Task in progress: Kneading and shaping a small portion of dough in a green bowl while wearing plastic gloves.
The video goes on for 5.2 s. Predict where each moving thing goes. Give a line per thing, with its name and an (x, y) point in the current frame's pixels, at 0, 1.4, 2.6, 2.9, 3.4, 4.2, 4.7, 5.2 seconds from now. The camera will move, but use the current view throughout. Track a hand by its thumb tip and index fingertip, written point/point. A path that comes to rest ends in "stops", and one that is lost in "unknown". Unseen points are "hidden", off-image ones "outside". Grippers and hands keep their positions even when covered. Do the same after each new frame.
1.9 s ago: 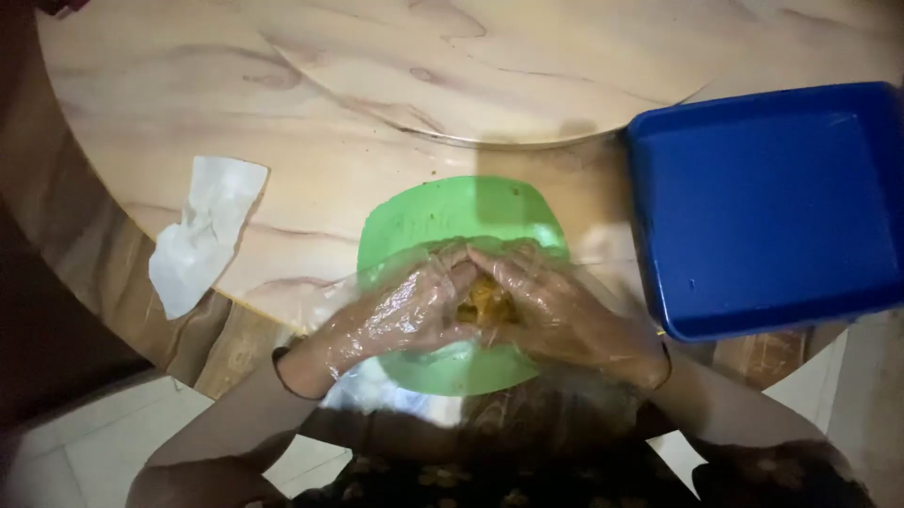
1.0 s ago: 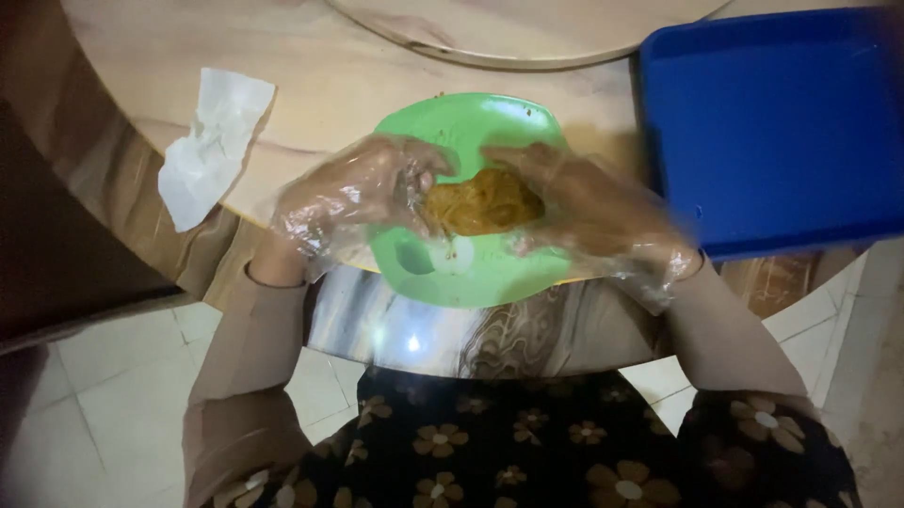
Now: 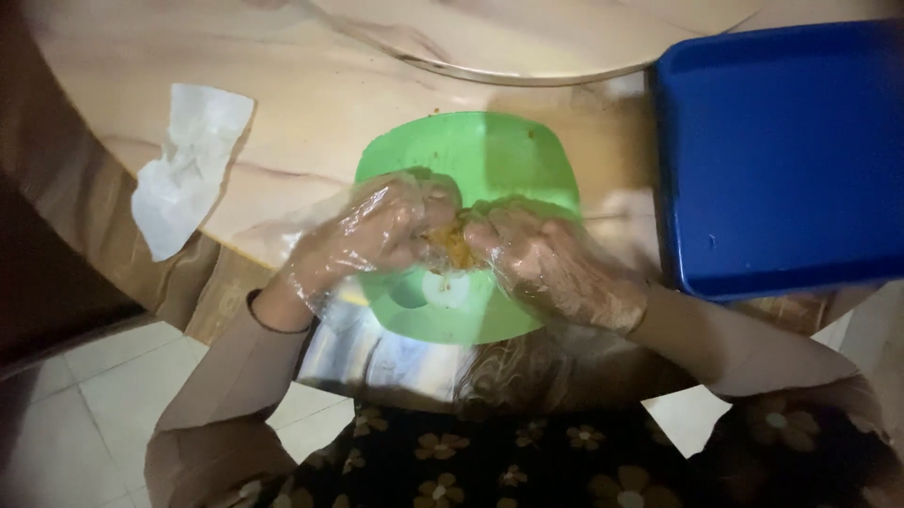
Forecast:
yellow-brown dough lump: (451, 243) (466, 242) (459, 238) (475, 244) (463, 247) (477, 248) (454, 237) (444, 232)
left hand: (446, 246)/(459, 227) (464, 243)/(460, 219) (466, 259)/(451, 251) (432, 281)/(457, 227) (447, 279)/(462, 237) (448, 240)/(456, 220) (455, 269)/(454, 225) (448, 279)/(463, 203)
right hand: (480, 262)/(475, 230) (478, 235)/(454, 183) (471, 234)/(464, 213) (535, 283)/(494, 192) (484, 302)/(449, 213) (511, 229)/(481, 171) (470, 255)/(451, 208) (466, 244)/(453, 192)

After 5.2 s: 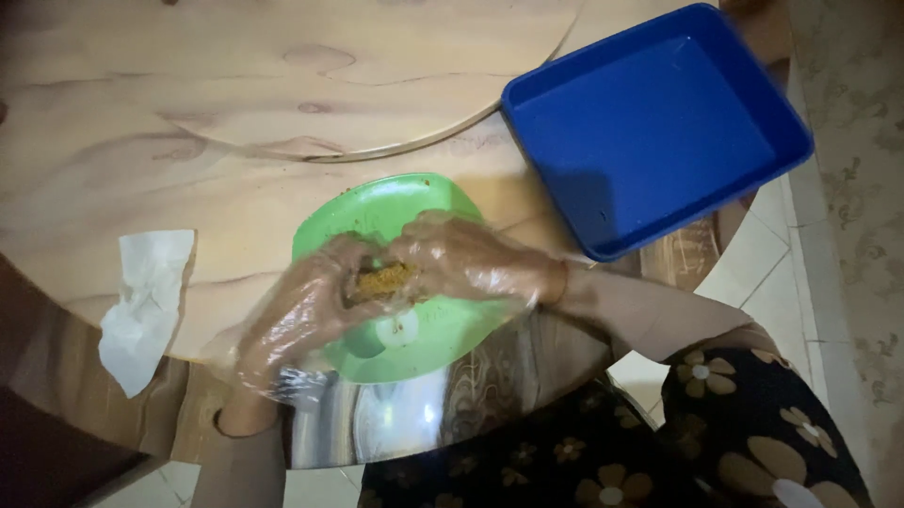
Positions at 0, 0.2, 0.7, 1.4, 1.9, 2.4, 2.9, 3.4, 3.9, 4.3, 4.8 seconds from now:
yellow-brown dough lump: (381, 282) (392, 288) (392, 296) (366, 303) (386, 299) (389, 293) (385, 296) (385, 295) (401, 294) stops
left hand: (395, 318)/(388, 253) (370, 351)/(372, 271) (368, 320)/(371, 294) (377, 322)/(371, 298) (347, 325)/(341, 317) (365, 308)/(364, 321) (397, 334)/(374, 281) (377, 315)/(374, 278) (404, 314)/(384, 309) (395, 300)/(384, 301) (390, 324)/(363, 287)
right hand: (404, 287)/(381, 249) (447, 309)/(384, 249) (433, 281)/(410, 276) (384, 307)/(387, 289) (422, 286)/(407, 263) (408, 318)/(416, 319) (397, 328)/(381, 287) (395, 260)/(377, 252) (397, 310)/(378, 270) (405, 290)/(408, 281) (438, 316)/(396, 271)

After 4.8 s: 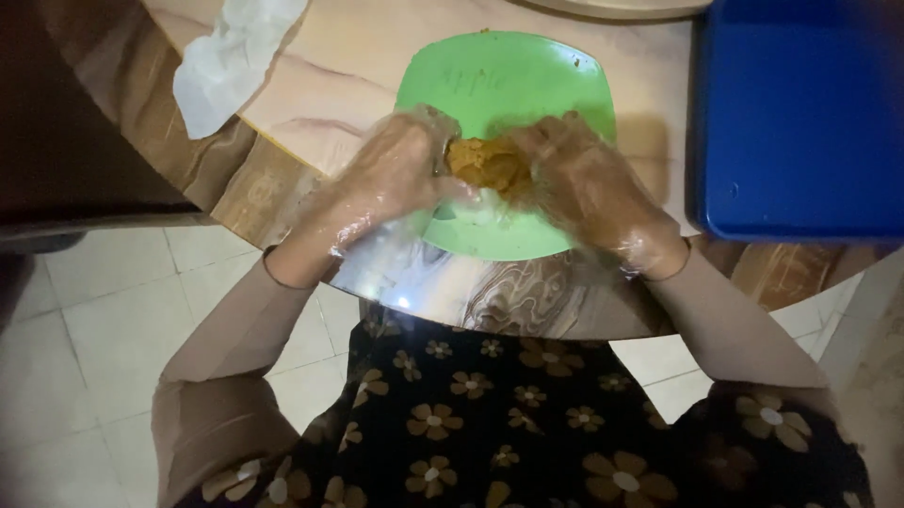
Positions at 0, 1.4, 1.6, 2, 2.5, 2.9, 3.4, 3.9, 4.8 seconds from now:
yellow-brown dough lump: (487, 165) (475, 174) (471, 173) (476, 170) (516, 158) (544, 150) (550, 140) (513, 161) (501, 140)
left hand: (461, 196)/(447, 147) (454, 194)/(474, 165) (450, 189)/(470, 163) (430, 139)/(443, 65) (455, 98)/(477, 62) (457, 94)/(473, 63) (447, 108)/(471, 61) (456, 99)/(473, 65) (438, 98)/(455, 67)
right hand: (514, 211)/(493, 144) (507, 190)/(490, 163) (511, 175)/(496, 162) (483, 207)/(459, 145) (434, 183)/(441, 154) (431, 176)/(439, 152) (444, 198)/(429, 171) (525, 127)/(494, 132) (468, 127)/(493, 132)

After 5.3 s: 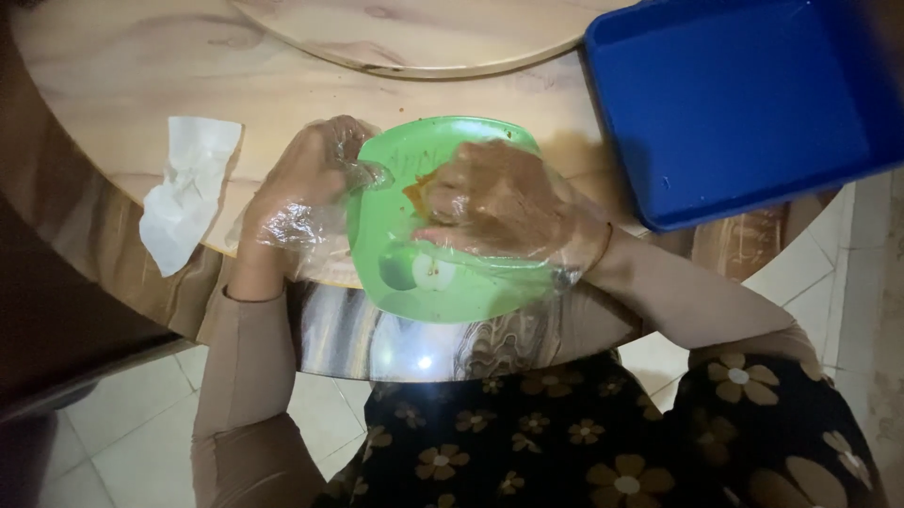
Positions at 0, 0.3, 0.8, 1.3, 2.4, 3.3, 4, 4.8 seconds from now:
yellow-brown dough lump: (422, 195) (423, 222) (413, 208) (419, 212) (441, 213) hidden hidden (440, 204)
right hand: (412, 219)/(423, 195) (411, 245)/(425, 212) (393, 203)/(412, 200) (393, 264)/(385, 197) (421, 158)/(445, 183) (396, 220)/(419, 218) (404, 284)/(401, 220) (406, 183)/(431, 190)

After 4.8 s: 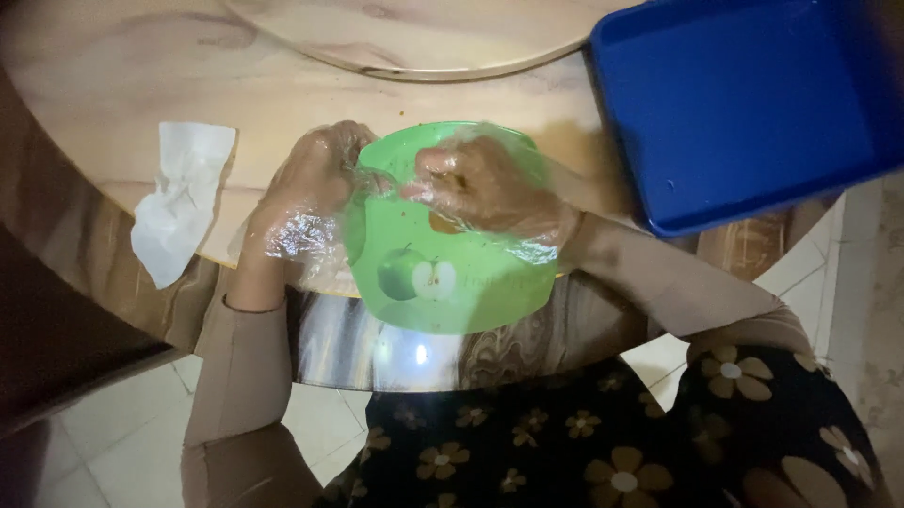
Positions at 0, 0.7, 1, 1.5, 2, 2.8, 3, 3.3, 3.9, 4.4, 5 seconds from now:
yellow-brown dough lump: (446, 214) (422, 241) (433, 235) (415, 227) hidden hidden hidden hidden (423, 235) (426, 230) (430, 225)
left hand: (380, 188)/(377, 164) (373, 192)/(374, 166) (371, 186)/(377, 167) (378, 186)/(378, 171) (381, 184)/(374, 169) (382, 181)/(384, 153) (389, 171)/(387, 156) (386, 180)/(393, 154) (382, 191)/(383, 163) (378, 183)/(384, 163) (387, 179)/(378, 165)
right hand: (411, 194)/(437, 200) (415, 284)/(422, 249) (412, 245)/(419, 232) (436, 249)/(440, 220) (412, 268)/(426, 255) (413, 233)/(384, 218) (428, 304)/(397, 242) (413, 286)/(416, 241) (413, 301)/(400, 223) (401, 271)/(410, 238) (413, 259)/(440, 230)

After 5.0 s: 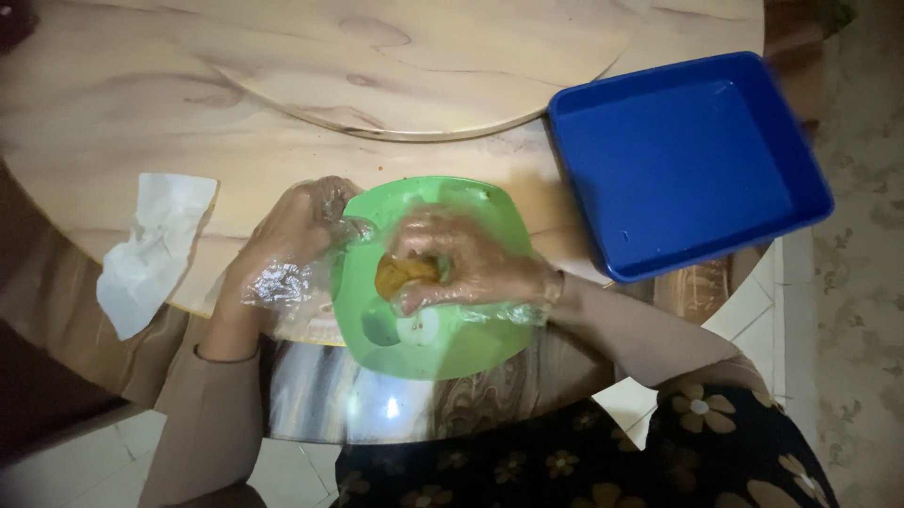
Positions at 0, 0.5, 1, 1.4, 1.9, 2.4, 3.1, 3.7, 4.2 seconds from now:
yellow-brown dough lump: (407, 274) (407, 279) (407, 284) (408, 288) (400, 269) (414, 251) (412, 257) (434, 299) (431, 299)
left hand: (365, 231)/(357, 217) (360, 230)/(364, 214) (362, 228)/(368, 212) (369, 223)/(369, 212) (357, 231)/(352, 211) (359, 227)/(351, 208) (360, 231)/(349, 211) (370, 191)/(369, 170) (369, 166)/(368, 178)
right hand: (390, 306)/(416, 278) (393, 302)/(399, 276) (384, 319)/(394, 278) (406, 227)/(425, 241) (395, 297)/(381, 267) (389, 308)/(421, 266) (403, 300)/(401, 244) (443, 286)/(416, 275) (449, 298)/(423, 289)

